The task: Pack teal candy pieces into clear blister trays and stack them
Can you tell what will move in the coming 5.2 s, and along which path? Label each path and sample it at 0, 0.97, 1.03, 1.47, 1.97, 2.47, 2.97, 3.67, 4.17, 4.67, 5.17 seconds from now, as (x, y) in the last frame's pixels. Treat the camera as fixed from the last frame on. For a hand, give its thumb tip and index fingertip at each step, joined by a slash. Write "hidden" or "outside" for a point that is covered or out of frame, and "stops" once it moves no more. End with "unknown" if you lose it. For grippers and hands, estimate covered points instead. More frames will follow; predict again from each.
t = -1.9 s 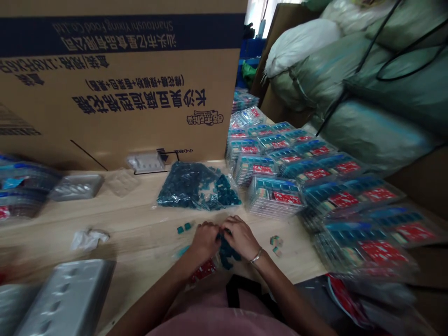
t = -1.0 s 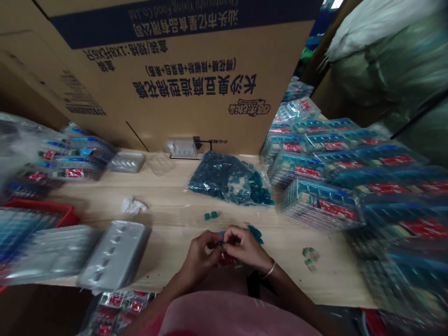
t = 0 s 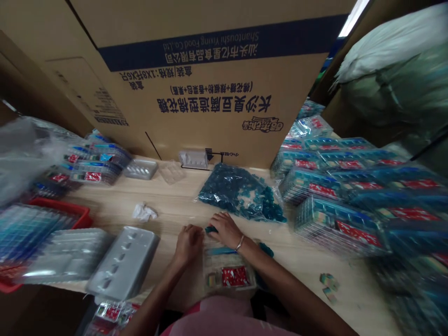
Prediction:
small clear five-slot insert tray: (214, 230) (217, 232) (216, 232) (213, 233) (215, 232) (218, 231) (228, 229) (224, 231) stops
teal candy piece: hidden hidden hidden hidden hidden hidden (270, 242) (254, 244) (246, 252) (241, 251) (243, 252)
left hand: (200, 234)/(202, 232) (208, 238)/(211, 232) (208, 237)/(211, 232) (205, 238)/(209, 233) (209, 237)/(211, 235) (210, 235)/(212, 232) (231, 236)/(234, 238) (258, 249)/(254, 241) (248, 256)/(246, 251) (245, 257)/(243, 250) (245, 258)/(242, 255)
right hand: (209, 234)/(209, 229) (213, 237)/(211, 233) (212, 237)/(210, 233) (211, 236)/(209, 235) (210, 239)/(208, 244) (286, 226)/(275, 220) (275, 245)/(268, 243) (254, 245)/(253, 243) (248, 254)/(246, 253) (244, 255)/(240, 252) (249, 259)/(244, 266)

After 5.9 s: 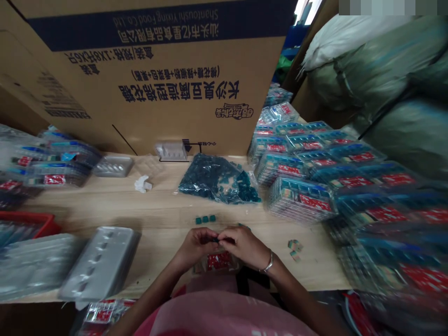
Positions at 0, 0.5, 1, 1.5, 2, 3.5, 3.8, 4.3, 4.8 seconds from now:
small clear five-slot insert tray: (206, 219) (206, 219) (206, 219) (206, 219) (200, 221) (196, 222) (201, 219) (197, 219) (201, 228)
teal candy piece: (216, 240) (219, 238) (217, 237) (191, 237) (192, 223) hidden (191, 220) (188, 220) (190, 229)
left hand: (221, 246)/(220, 238) (221, 245)/(224, 239) (217, 238)/(217, 235) (192, 237)/(190, 232) (189, 225)/(191, 221) (177, 236)/(184, 224) (183, 234)/(187, 226) (180, 216)/(175, 210) (182, 221)/(182, 217)
right hand: (221, 241)/(217, 245) (227, 244)/(225, 248) (220, 237)/(219, 240) (194, 239)/(196, 236) (198, 223)/(195, 223) (185, 226)/(184, 229) (214, 214)/(212, 217) (217, 216)/(212, 210) (221, 223)/(216, 205)

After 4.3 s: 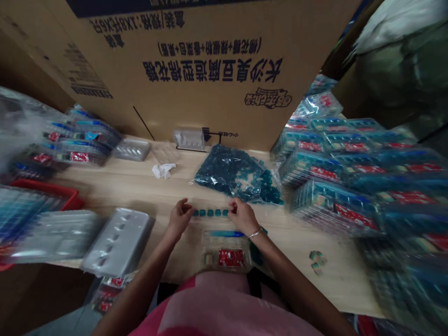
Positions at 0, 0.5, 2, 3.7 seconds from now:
clear blister pack with blue pen and red card: (226, 251) (226, 251) (221, 247) (238, 227)
small clear five-slot insert tray: (211, 213) (214, 223) (218, 240) (260, 229)
teal candy piece: (210, 213) (214, 223) hidden hidden
teal candy piece: (202, 213) (204, 223) hidden hidden
left hand: (195, 209)/(189, 201) (198, 214)/(197, 209) (182, 180)/(183, 175) (254, 229)/(249, 215)
right hand: (232, 213)/(228, 206) (238, 222)/(234, 202) (242, 235)/(232, 232) (248, 251)/(245, 230)

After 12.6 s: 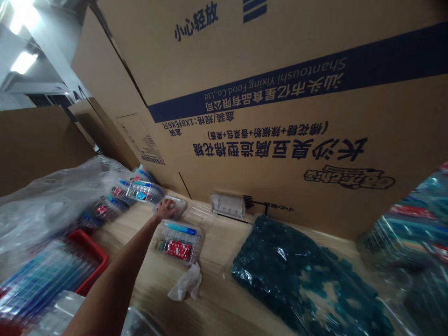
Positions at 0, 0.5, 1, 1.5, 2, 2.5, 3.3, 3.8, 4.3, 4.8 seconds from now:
small clear five-slot insert tray: (175, 205) (177, 204) (204, 231) outside outside outside stops
left hand: (178, 207)/(174, 205) (184, 203)/(182, 201) (200, 256)/(195, 251) outside outside outside outside outside outside outside

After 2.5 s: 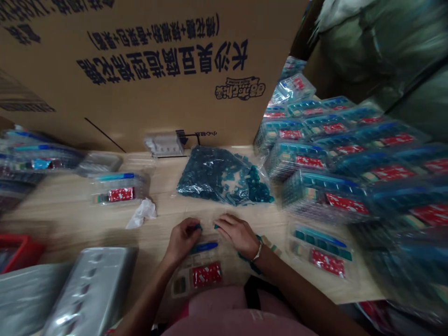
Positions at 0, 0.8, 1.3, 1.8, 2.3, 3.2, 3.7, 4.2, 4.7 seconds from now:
teal candy piece: (217, 226) (220, 239) (222, 241) (222, 258) (218, 254) (217, 222) (212, 222) (210, 221) (220, 221)
left hand: (200, 231)/(201, 225) (219, 237)/(218, 236) (223, 245)/(217, 236) (224, 262)/(226, 253) (223, 262)/(221, 262) (207, 234)/(206, 233) (204, 228)/(203, 225) (201, 229)/(204, 228) (239, 254)/(242, 259)
right hand: (218, 229)/(213, 227) (221, 235)/(219, 234) (223, 240)/(224, 240) (228, 261)/(226, 262) (225, 264)/(221, 259) (220, 225)/(218, 228) (212, 227)/(209, 226) (209, 225)/(207, 225) (252, 238)/(248, 242)

